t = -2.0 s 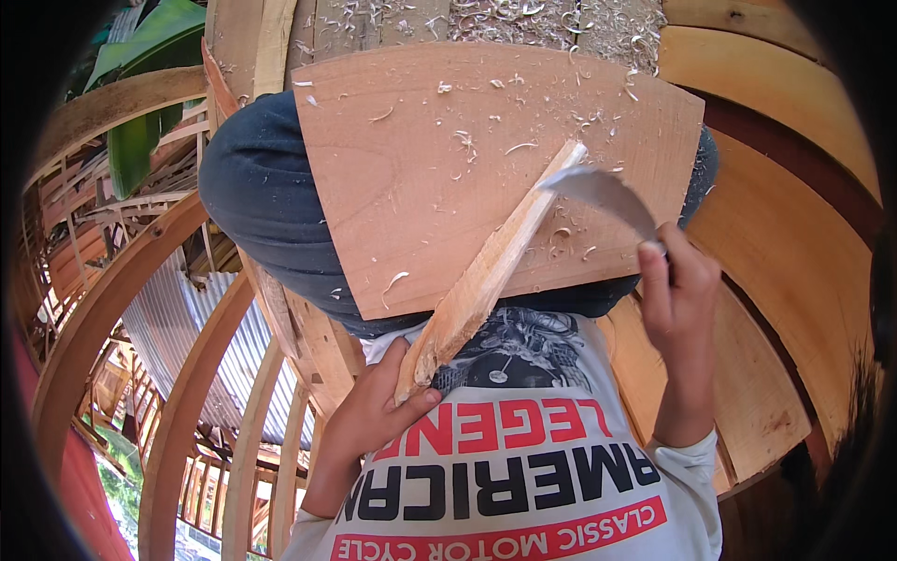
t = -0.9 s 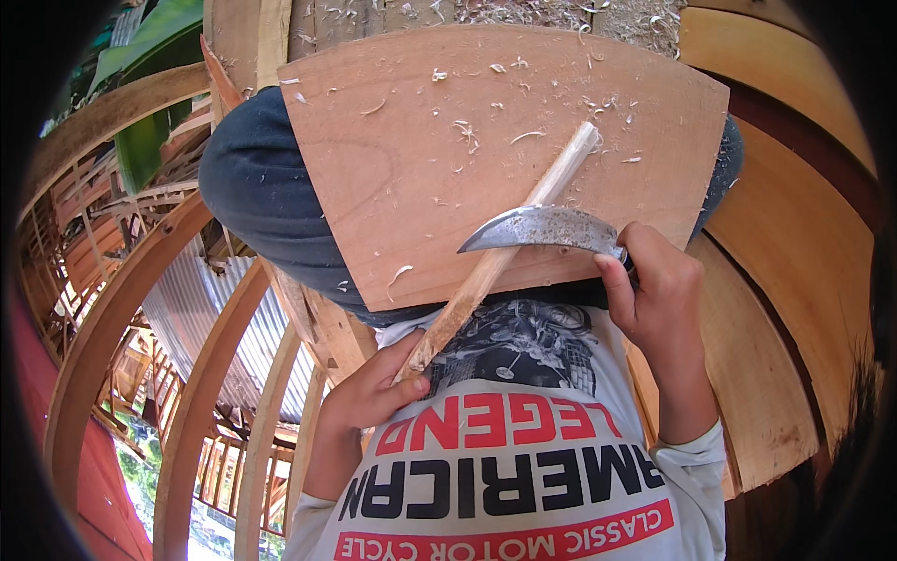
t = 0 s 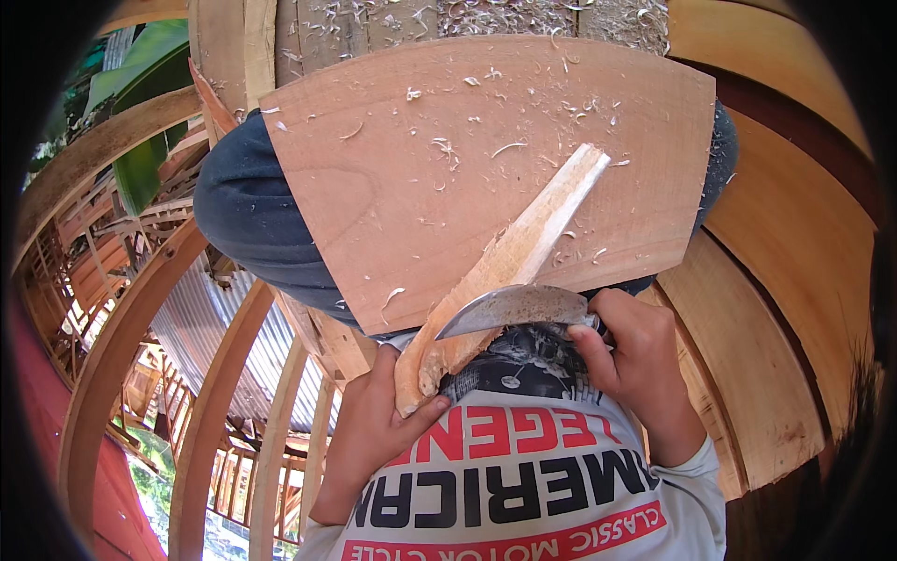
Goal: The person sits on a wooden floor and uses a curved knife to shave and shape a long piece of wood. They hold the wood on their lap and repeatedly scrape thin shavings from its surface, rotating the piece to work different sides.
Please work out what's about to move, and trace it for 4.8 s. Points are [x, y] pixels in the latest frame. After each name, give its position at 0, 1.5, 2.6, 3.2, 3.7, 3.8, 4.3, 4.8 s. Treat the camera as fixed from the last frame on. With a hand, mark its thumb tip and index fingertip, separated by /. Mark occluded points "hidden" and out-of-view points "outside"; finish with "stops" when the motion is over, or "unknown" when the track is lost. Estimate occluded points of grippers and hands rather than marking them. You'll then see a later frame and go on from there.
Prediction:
curved knife with dark handle: [547, 304] [615, 207] [616, 153] [757, 208] [733, 231] [730, 233] [726, 211] [731, 201]
long knotted piece of wood: [491, 278] [485, 279] [443, 275] [754, 93] [746, 155] [741, 158] [686, 159] [691, 162]
left hand: [448, 398]/[408, 361] [448, 383]/[401, 355] [435, 388]/[409, 335] [684, 336]/[581, 211] [652, 293]/[631, 210] [651, 299]/[634, 211] [559, 323]/[550, 223] [523, 324]/[492, 208]
right hand: [568, 327]/[597, 324] [631, 233]/[655, 242] [639, 198]/[645, 210] [783, 268]/[687, 188] [769, 187]/[731, 148] [769, 185]/[728, 149] [775, 163]/[727, 141] [785, 153]/[731, 139]

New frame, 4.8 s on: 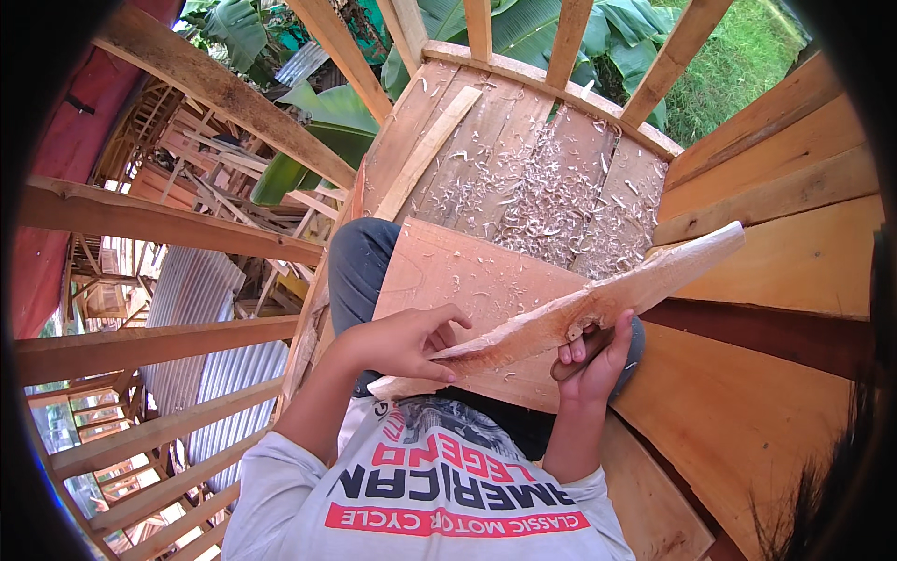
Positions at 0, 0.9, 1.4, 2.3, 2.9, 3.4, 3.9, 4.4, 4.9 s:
curved knife with dark handle: [594, 342] [627, 308] [607, 300] [475, 350] [504, 353] [490, 357] [506, 343] [488, 358] [509, 334]
long knotted piece of wood: [568, 317] [550, 308] [480, 282] [493, 288] [498, 296] [501, 299] [503, 297] [498, 301] [503, 295]
left hand: [454, 384]/[466, 326] [416, 400]/[412, 370] [412, 404]/[403, 399] [417, 392]/[415, 396] [423, 398]/[420, 401] [426, 405]/[424, 405] stops
right hand: [635, 310]/[597, 307] [642, 299]/[620, 300] [619, 303]/[580, 327] [474, 362]/[503, 376] [497, 364]/[527, 378] [481, 366]/[521, 376] [499, 356]/[534, 371] [475, 368]/[518, 377] [498, 344]/[536, 364]

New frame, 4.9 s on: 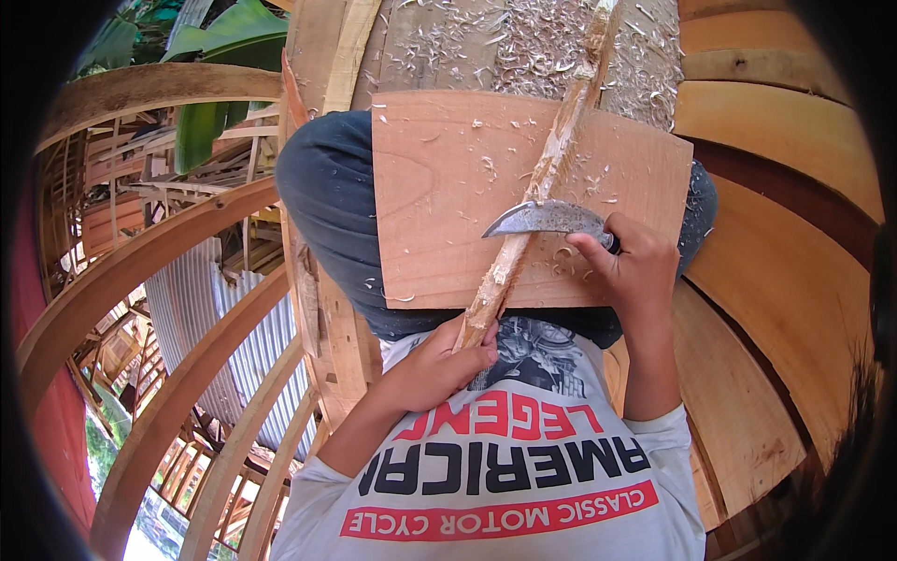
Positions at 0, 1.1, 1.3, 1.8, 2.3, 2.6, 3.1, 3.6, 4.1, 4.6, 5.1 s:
curved knife with dark handle: [572, 219] [823, 191] [820, 199] [752, 191] [652, 191] [574, 220] [544, 254] [586, 180] [567, 197] [573, 166] [573, 159]
long knotted piece of wood: [549, 165] [697, 157] [676, 172] [662, 176] [513, 205] [483, 248] [484, 253] [482, 258] [472, 256] [468, 251] [466, 248]
left hand: [496, 352]/[490, 344] [440, 293]/[421, 241] [431, 306]/[389, 235] [566, 249]/[556, 186] [463, 314]/[426, 282] [463, 355]/[432, 324] [458, 356]/[441, 325] [454, 357]/[443, 321] stops
right hand: [564, 238]/[613, 253] [790, 186]/[747, 138] [757, 187]/[722, 146] [666, 210]/[637, 188] [665, 214]/[631, 248] [584, 244]/[598, 253] [546, 273]/[588, 274] [581, 200]/[622, 214] [567, 215]/[607, 226] [572, 183]/[615, 193] [569, 185]/[611, 205]

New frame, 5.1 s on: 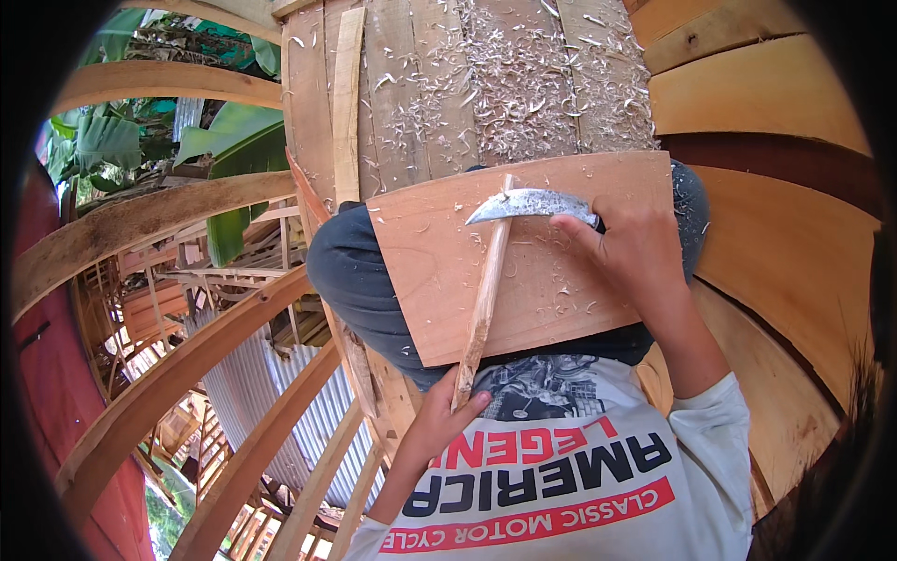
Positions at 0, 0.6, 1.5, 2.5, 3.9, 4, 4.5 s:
curved knife with dark handle: [552, 205] [550, 214] [558, 212] [571, 208] [571, 223] [567, 238] [623, 174]
long knotted piece of wood: [485, 303] [487, 309] [490, 308] [498, 305] [500, 310] [503, 311] [507, 308]
left hand: [489, 397]/[479, 369] [490, 397]/[478, 372] [487, 398]/[481, 392] [490, 397]/[482, 391] [491, 400]/[487, 391] [490, 399]/[487, 390] [488, 405]/[489, 381]
right hand: [551, 232]/[599, 236] [557, 230]/[603, 230] [558, 229]/[606, 227] [576, 226]/[624, 233] [566, 266]/[606, 268] [569, 266]/[607, 271] [616, 208]/[646, 229]

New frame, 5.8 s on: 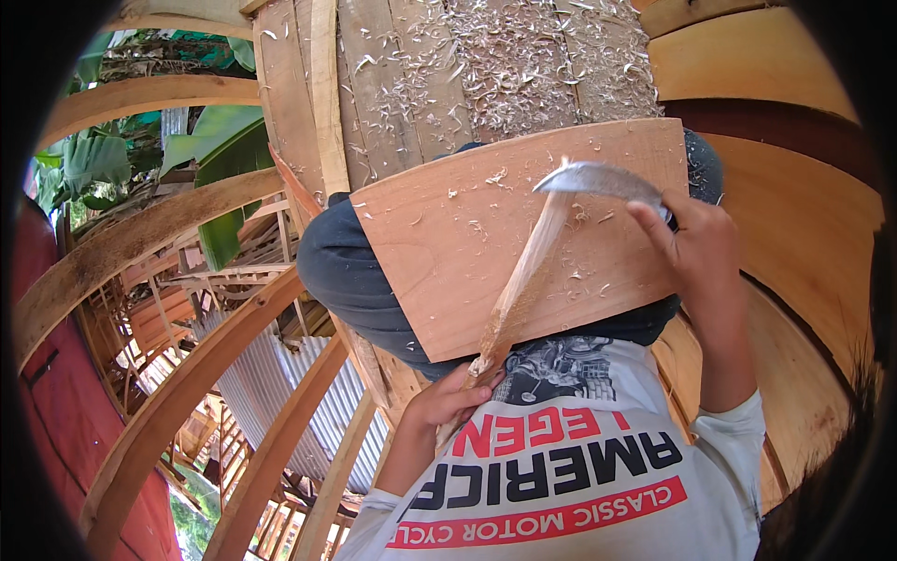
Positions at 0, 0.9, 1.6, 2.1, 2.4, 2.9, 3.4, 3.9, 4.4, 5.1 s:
curved knife with dark handle: [619, 184] [698, 143] [570, 275] [578, 296] [606, 191] [601, 169] [619, 164] [589, 253] [568, 290] [697, 128]
long knotted piece of wood: [516, 289] [525, 298] [531, 272] [540, 281] [533, 287] [527, 273] [522, 291] [501, 289] [513, 285] [529, 299]
left hand: [487, 387]/[502, 364] [496, 396]/[505, 371] [502, 388]/[502, 383] [499, 393]/[506, 379] [502, 392]/[506, 378] [503, 388]/[505, 380] [500, 395]/[503, 375] [507, 385]/[483, 356] [514, 382]/[469, 359] [509, 388]/[471, 359]
right hand: [622, 214]/[661, 223] [682, 168]/[707, 196] [564, 292]/[619, 276] [575, 303]/[632, 296] [595, 222]/[647, 219] [608, 174]/[659, 169] [618, 187]/[644, 197] [605, 270]/[619, 269] [597, 296]/[604, 282] [702, 178]/[713, 185]

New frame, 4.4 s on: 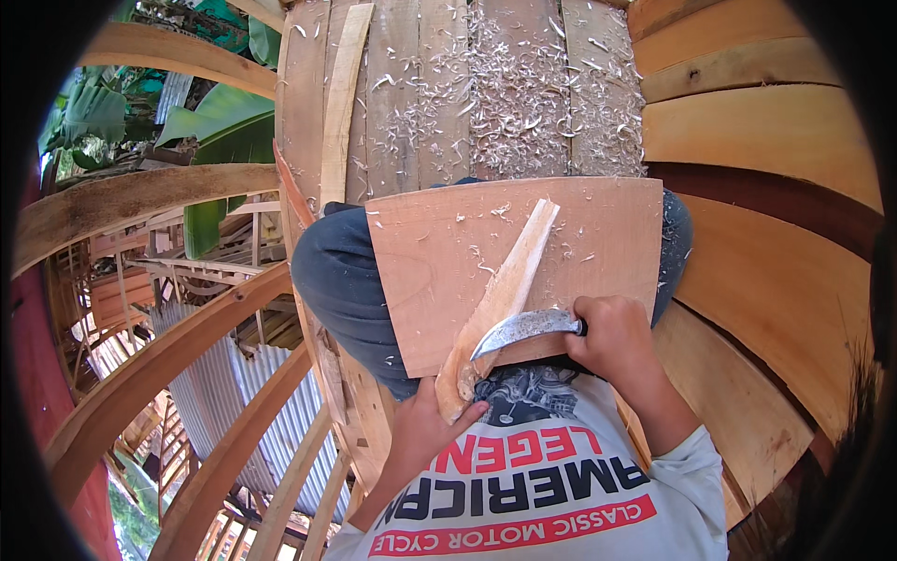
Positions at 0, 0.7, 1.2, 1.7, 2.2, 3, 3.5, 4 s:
curved knife with dark handle: [544, 323] [678, 188] [615, 229] [558, 349] [604, 273] [571, 337] [692, 190] [582, 311]
long knotted piece of wood: [491, 314] [504, 329] [511, 321] [522, 325] [523, 329] [522, 321] [532, 336] [521, 320]
left hand: [485, 405]/[441, 381] [478, 411]/[442, 381] [489, 412]/[449, 391] [485, 418]/[452, 389] [488, 413]/[453, 390] [488, 409]/[456, 388] [494, 414]/[459, 392] [491, 409]/[462, 379]
right hand: [571, 330]/[577, 317] [676, 231]/[685, 239] [648, 234]/[659, 232] [587, 350]/[595, 342] [626, 295]/[633, 287] [599, 342]/[608, 338] [690, 231]/[699, 245] [615, 315]/[619, 306]

